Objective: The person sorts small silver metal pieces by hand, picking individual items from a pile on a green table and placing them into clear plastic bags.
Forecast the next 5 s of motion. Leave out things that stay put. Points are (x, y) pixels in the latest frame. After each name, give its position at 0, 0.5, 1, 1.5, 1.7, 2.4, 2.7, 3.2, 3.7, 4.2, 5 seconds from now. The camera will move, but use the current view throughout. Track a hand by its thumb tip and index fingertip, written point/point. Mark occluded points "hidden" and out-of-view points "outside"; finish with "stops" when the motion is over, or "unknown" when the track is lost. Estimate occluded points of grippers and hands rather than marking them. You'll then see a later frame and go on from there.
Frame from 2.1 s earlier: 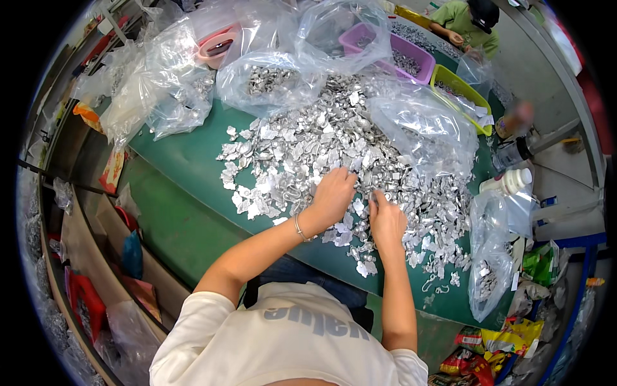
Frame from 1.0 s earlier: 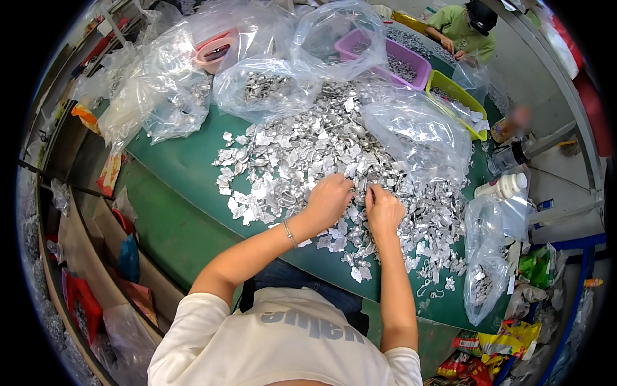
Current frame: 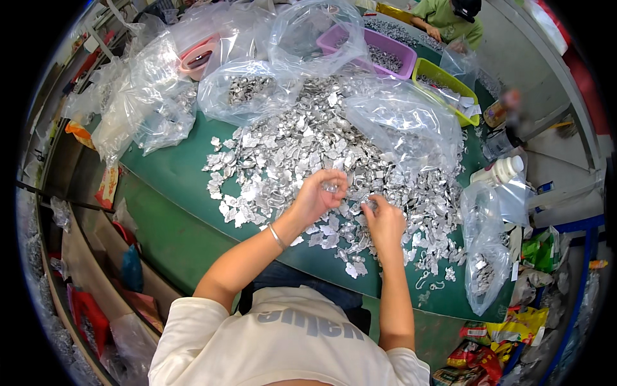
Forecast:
handful of small silver pieces: (331, 187) (350, 217) (349, 215) (348, 213) (351, 212) (363, 206) (351, 213) hidden hidden hidden (356, 227)
left hand: (335, 173)/(343, 176) (355, 210)/(361, 209) (372, 198)/(376, 194) (360, 200)/(363, 205) (370, 205)/(375, 197) (366, 196)/(369, 199) (360, 193)/(361, 204) (367, 210)/(372, 207) (372, 193)/(373, 190) (355, 178)/(354, 179) (366, 208)/(366, 223)
right hand: (369, 204)/(372, 203) (413, 206)/(407, 203) (387, 197)/(390, 197) (393, 210)/(398, 205) (389, 208)/(395, 206) (393, 205)/(398, 209) (414, 210)/(406, 207) (389, 213)/(393, 216) (408, 210)/(404, 210) (379, 189)/(386, 192) (415, 227)/(422, 228)

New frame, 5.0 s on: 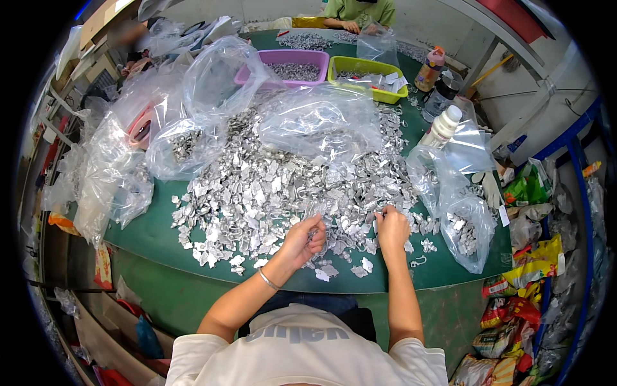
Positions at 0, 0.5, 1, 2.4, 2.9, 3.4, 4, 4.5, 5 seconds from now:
handful of small silver pieces: (313, 234) (323, 244) (325, 247) hidden (336, 237) (343, 254) (340, 261) (337, 276) (319, 275)
handful of small silver pieces: hidden hidden (397, 227) (423, 235) (423, 230) hidden hidden (390, 248) (317, 273)
left hand: (317, 215)/(321, 228) (330, 225)/(334, 237) (333, 232)/(342, 235) (344, 212)/(341, 207) (344, 218)/(347, 227) (354, 244)/(362, 239) (351, 248)/(360, 247) (346, 260)/(358, 266) (314, 251)/(329, 249)
right hand: (378, 214)/(385, 213) (376, 217)/(386, 213) (401, 214)/(395, 211) (424, 214)/(416, 218) (411, 220)/(411, 221) (393, 241)/(394, 238) (385, 241)/(390, 239) (395, 226)/(388, 233) (306, 269)/(308, 260)

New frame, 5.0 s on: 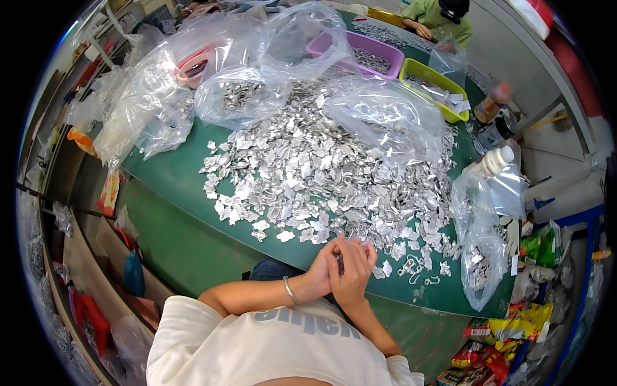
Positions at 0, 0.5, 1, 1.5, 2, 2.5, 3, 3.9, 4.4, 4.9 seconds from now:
handful of small silver pieces: (340, 263) (332, 234) hidden hidden hidden hidden hidden hidden hidden hidden
left hand: (341, 239)/(357, 241) (322, 222)/(334, 222) (236, 81)/(241, 76) (287, 216)/(291, 198) (273, 206)/(273, 194) (242, 181)/(240, 170) (240, 205)/(232, 185) (269, 211)/(267, 186) (263, 215)/(264, 201) (295, 206)/(289, 202)
right hand: (331, 254)/(337, 246) (321, 221)/(319, 212) (322, 223)/(320, 219) (302, 241)/(299, 221) (341, 228)/(340, 218) (296, 223)/(288, 208) (269, 211)/(263, 187) (304, 216)/(299, 204) (305, 208)/(302, 201) (304, 206)/(307, 197)

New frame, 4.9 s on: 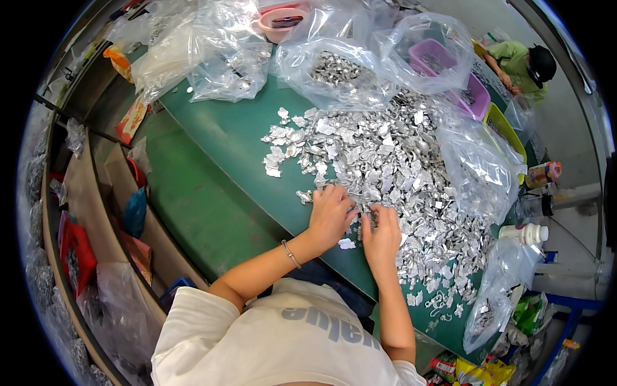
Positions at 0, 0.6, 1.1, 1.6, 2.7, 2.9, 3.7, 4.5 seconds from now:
left hand: (355, 212)/(352, 207) (326, 193)/(331, 189) (338, 229)/(347, 216) (321, 202)/(324, 188) (296, 167)/(290, 144) (297, 163)/(292, 139) (300, 163)/(301, 154) (305, 165)/(306, 158)
right hand: (367, 216)/(372, 209) (384, 215)/(382, 210) (391, 217)/(385, 212) (357, 228)/(359, 220) (335, 170)/(340, 156) (320, 148)/(327, 135) (321, 185)/(322, 173) (339, 167)/(340, 166)

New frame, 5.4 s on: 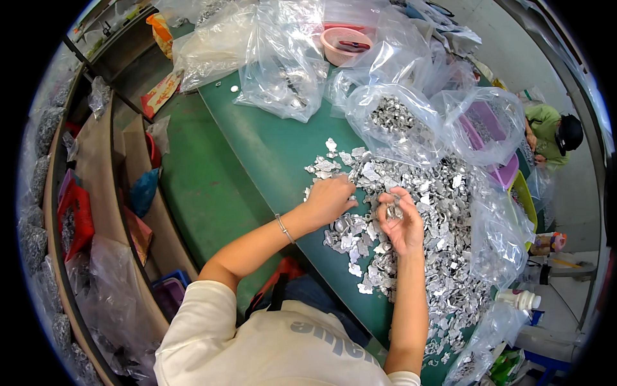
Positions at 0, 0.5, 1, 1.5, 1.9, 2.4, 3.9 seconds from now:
handful of small silver pieces: hidden (326, 191) (309, 179) (293, 166) (295, 164) (297, 162) (325, 165)
handful of small silver pieces: (392, 209) (370, 193) (368, 193) (365, 193) (362, 188) (359, 181) (367, 186)
left hand: (353, 202)/(347, 195) (342, 183)/(343, 180) (312, 170)/(307, 161) (293, 147)/(301, 157) (321, 160)/(315, 155) (302, 148)/(308, 150) (336, 171)/(333, 161)
right hand: (395, 196)/(391, 195) (367, 195)/(372, 197) (364, 180)/(359, 190) (363, 176)/(360, 178) (333, 158)/(338, 154) (352, 161)/(350, 166) (360, 167)/(358, 168)

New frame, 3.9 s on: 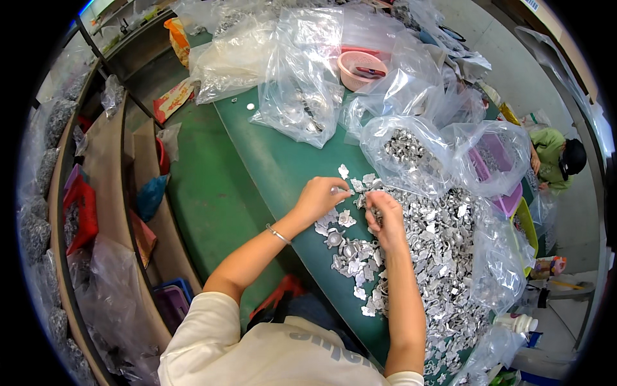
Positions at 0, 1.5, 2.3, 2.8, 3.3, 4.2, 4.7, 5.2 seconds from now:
handful of small silver pieces: (336, 190) (372, 260) hidden hidden hidden hidden hidden hidden
handful of small silver pieces: (376, 213) (378, 270) hidden hidden hidden hidden hidden hidden
left hand: (346, 196)/(345, 187) (375, 234)/(384, 236) (368, 183)/(373, 176) (361, 184)/(361, 182) (374, 206)/(376, 196) (375, 239)/(374, 228) (369, 231)/(372, 231) (369, 235)/(368, 227)
right hand: (370, 195)/(368, 195) (368, 258)/(371, 254) (385, 229)/(394, 216) (367, 256)/(376, 237) (385, 261)/(401, 244) (420, 242)/(424, 243) (405, 268)/(406, 265) (402, 259)/(401, 259)

